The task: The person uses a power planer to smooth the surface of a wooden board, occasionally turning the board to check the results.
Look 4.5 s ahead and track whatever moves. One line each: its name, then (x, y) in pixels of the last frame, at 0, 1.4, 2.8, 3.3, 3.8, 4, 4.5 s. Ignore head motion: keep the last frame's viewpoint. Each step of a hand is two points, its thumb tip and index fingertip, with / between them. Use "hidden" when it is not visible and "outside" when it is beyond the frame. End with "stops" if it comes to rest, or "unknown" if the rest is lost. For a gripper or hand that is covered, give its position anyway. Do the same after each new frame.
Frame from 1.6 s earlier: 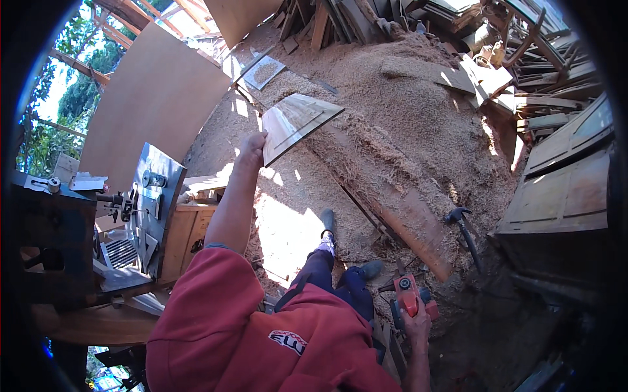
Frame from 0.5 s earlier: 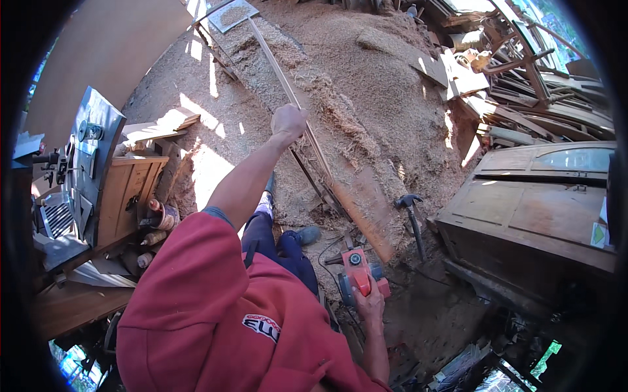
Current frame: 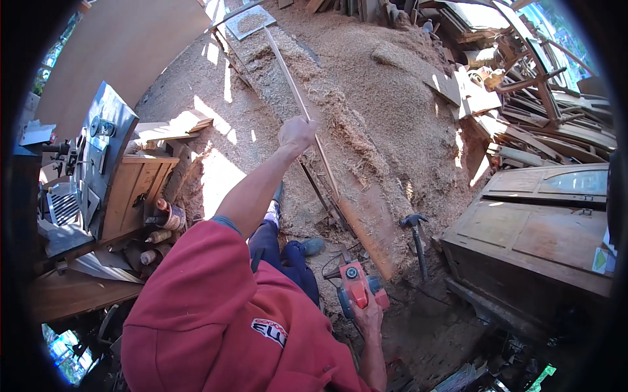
wooden board: (305, 115) (312, 119) (285, 64) (305, 36) (274, 13) outside (305, 2)
red power planer: (358, 288) (354, 270) (379, 225) (381, 231) (381, 218) (382, 226) (378, 225)
left hand: (313, 122)/(307, 129) (313, 99)/(307, 115) (265, 63)/(269, 65) (285, 73)/(286, 69) outside outside outside
right hand: (351, 303)/(367, 288) (350, 285)/(364, 285) (368, 248)/(387, 233) (369, 247)/(389, 230) (371, 232)/(391, 214) (371, 240)/(391, 221) (362, 247)/(385, 230)

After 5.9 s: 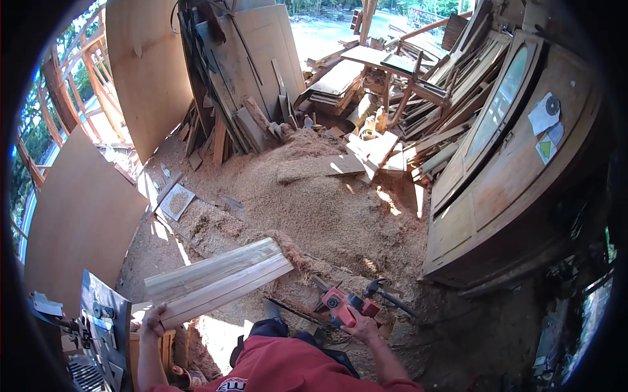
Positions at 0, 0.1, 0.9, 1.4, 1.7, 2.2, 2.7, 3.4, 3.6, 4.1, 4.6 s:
wooden board: (222, 282) (240, 282) (293, 265) (286, 272) (265, 261) (280, 271) (319, 278) (319, 283) hidden hidden hidden
red power planer: (342, 307) (346, 307) (354, 335) (340, 339) (348, 347) (367, 368) (356, 374) (320, 356) (317, 350) (309, 345) (305, 343)
left hand: (164, 302)/(169, 299) (185, 311)/(190, 309) (243, 290)/(226, 285) (263, 295)/(259, 300) (239, 292)/(235, 296) (264, 303)/(255, 306) (295, 304)/(280, 304) (327, 279)/(320, 253) unknown
right hand: (342, 329)/(351, 307) (343, 328)/(352, 306) (353, 348)/(363, 340) (343, 357)/(347, 353) (346, 365)/(356, 358) (363, 387)/(374, 381) outside/(364, 385) (323, 377)/(325, 365) (321, 370)/(320, 354) (313, 365)/(310, 348) (310, 365)/(306, 346)

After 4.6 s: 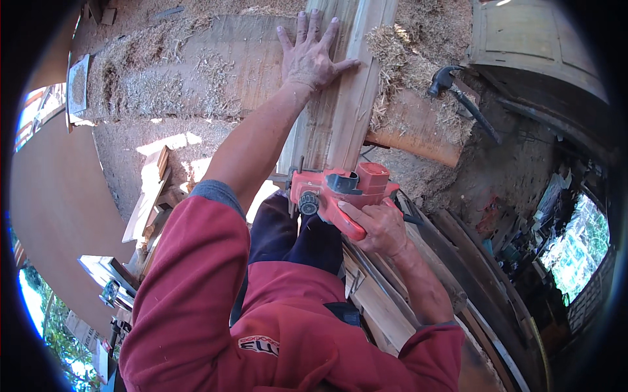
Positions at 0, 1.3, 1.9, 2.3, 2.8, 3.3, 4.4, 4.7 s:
red power planer: (339, 196) (306, 188) (317, 192) (357, 200) (327, 195) (309, 190) (363, 205) (350, 202)
right hand: (353, 233)/(343, 206) (296, 229)/(287, 198) (314, 230)/(305, 201) (364, 237)/(358, 209) (337, 235)/(325, 206) (306, 230)/(296, 202) (366, 240)/(362, 215) (357, 235)/(349, 213)

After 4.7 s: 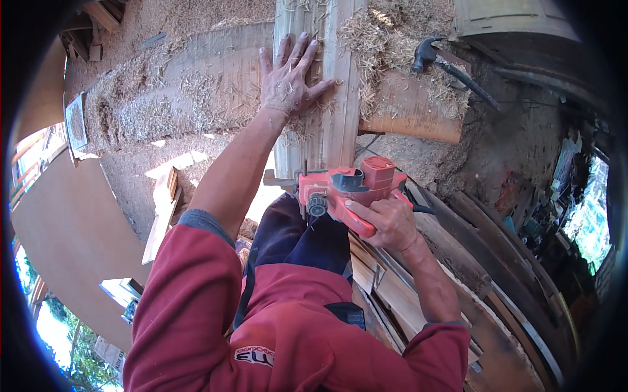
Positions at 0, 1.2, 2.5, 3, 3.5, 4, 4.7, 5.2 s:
wooden board: (317, 65) (323, 65) (324, 67) (324, 70) (327, 69) (335, 62) (323, 63) (288, 46)
red power planer: (350, 194) (310, 192) (317, 200) (331, 197) (308, 194) (288, 188) (331, 234) (365, 230)
left hand: (332, 80)/(314, 39) (332, 74)/(309, 34) (333, 76)/(321, 38) (335, 74)/(322, 39) (333, 75)/(315, 36) (333, 74)/(315, 35) (348, 34)/outside (298, 0)/outside
right hand: (363, 227)/(350, 205) (310, 229)/(297, 203) (316, 241)/(305, 213) (339, 235)/(329, 210) (304, 230)/(294, 202) (268, 223)/(260, 194) (324, 274)/(316, 250) (367, 276)/(363, 247)

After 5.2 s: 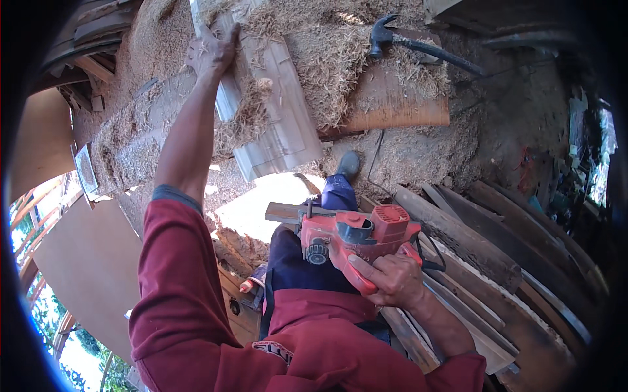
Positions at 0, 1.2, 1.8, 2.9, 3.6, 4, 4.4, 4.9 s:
wooden board: (257, 71) hidden hidden (281, 59) (282, 58) (284, 61) (285, 62) (284, 67)
red power planer: (357, 238) (351, 182) (343, 171) (314, 176) (304, 177) (290, 179) (288, 196) (346, 178)
right hand: (367, 287)/(355, 257) (373, 221)/(352, 195) (365, 209)/(341, 183) (333, 219)/(305, 188) (315, 223)/(290, 191) (295, 226)/(271, 196) (299, 245)/(268, 214) (368, 219)/(345, 191)

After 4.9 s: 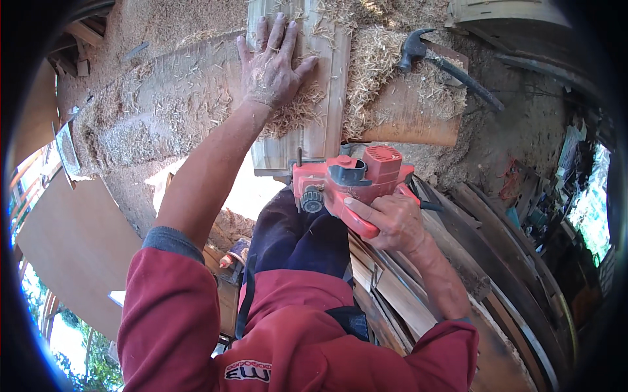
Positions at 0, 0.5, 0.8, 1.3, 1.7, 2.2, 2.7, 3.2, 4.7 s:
wooden board: (299, 57) (302, 57) (303, 55) (304, 50) stops
red power planer: (350, 189) (331, 186) (316, 186) (304, 184) (294, 183) (277, 181) (299, 191) (329, 186) (259, 180)
right hand: (365, 230)/(349, 205) (348, 229)/(329, 200) (330, 226)/(311, 201) (313, 226)/(291, 199) (297, 229)/(275, 199) (269, 228)/(248, 196) (300, 240)/(281, 209) (347, 231)/(329, 201) (244, 223)/(222, 192)

